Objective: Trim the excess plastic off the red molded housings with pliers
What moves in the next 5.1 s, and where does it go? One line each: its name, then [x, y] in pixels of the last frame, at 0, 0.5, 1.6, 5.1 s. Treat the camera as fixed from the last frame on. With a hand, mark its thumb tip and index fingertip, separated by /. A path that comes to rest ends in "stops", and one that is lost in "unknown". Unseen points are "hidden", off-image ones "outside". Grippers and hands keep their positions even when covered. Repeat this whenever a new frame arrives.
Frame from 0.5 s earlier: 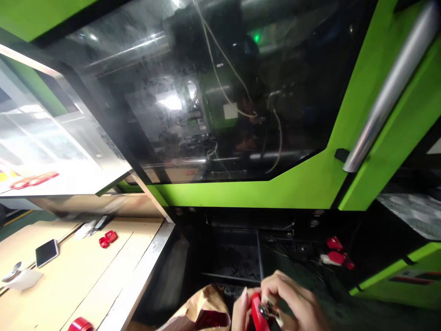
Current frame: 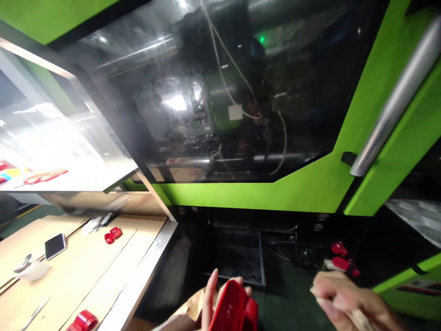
red molded plastic housing: hidden [223, 315] outside outside
cream-handled cutting pliers: [353, 315] [282, 260] [244, 323] [276, 264]
right hand: [309, 292]/[306, 292] [274, 265]/[274, 261] outside/[236, 301] [280, 271]/[280, 265]

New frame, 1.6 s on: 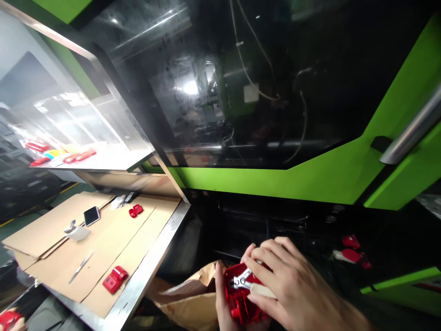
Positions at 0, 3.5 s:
red molded plastic housing: [241, 294] [230, 296]
cream-handled cutting pliers: [254, 286] [285, 244]
left hand: [217, 262]/[238, 252] [182, 310]/[220, 249]
right hand: [246, 291]/[247, 268] [289, 250]/[289, 245]

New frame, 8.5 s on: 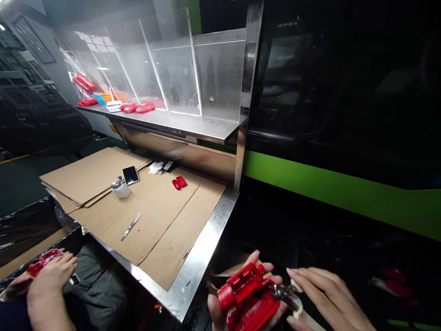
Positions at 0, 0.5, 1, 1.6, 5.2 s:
red molded plastic housing: [248, 299] [247, 304] [247, 309] [239, 313] [182, 294]
cream-handled cutting pliers: hidden hidden outside outside [262, 275]
left hand: [105, 244]/[32, 248] [225, 286]/[264, 260] [209, 280]/[258, 262] [211, 284]/[259, 268] [135, 302]/[182, 259]

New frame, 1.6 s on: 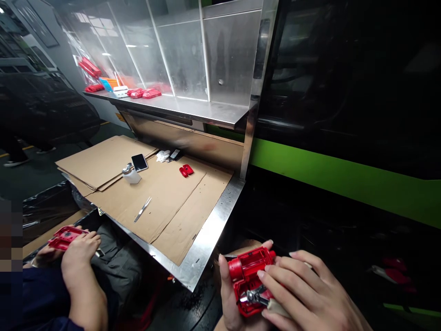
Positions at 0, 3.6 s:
red molded plastic housing: [249, 280] [197, 262]
cream-handled cutting pliers: [265, 302] [270, 251]
left hand: [223, 256]/[268, 244] [156, 266]/[195, 233]
right hand: [271, 300]/[261, 278] [270, 259]/[265, 239]

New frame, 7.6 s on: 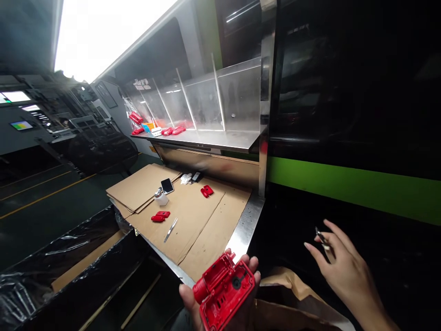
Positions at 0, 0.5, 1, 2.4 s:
red molded plastic housing: [224, 291] [226, 300] [224, 306] [240, 289]
cream-handled cutting pliers: [325, 246] [333, 268] [323, 270] [284, 276]
left hand: [184, 281]/[231, 255] [184, 283]/[232, 258] [174, 298]/[231, 264] [206, 287]/[237, 254]
right hand: [308, 240]/[314, 240] [314, 260]/[314, 259] [303, 267]/[306, 262] [281, 280]/[279, 256]

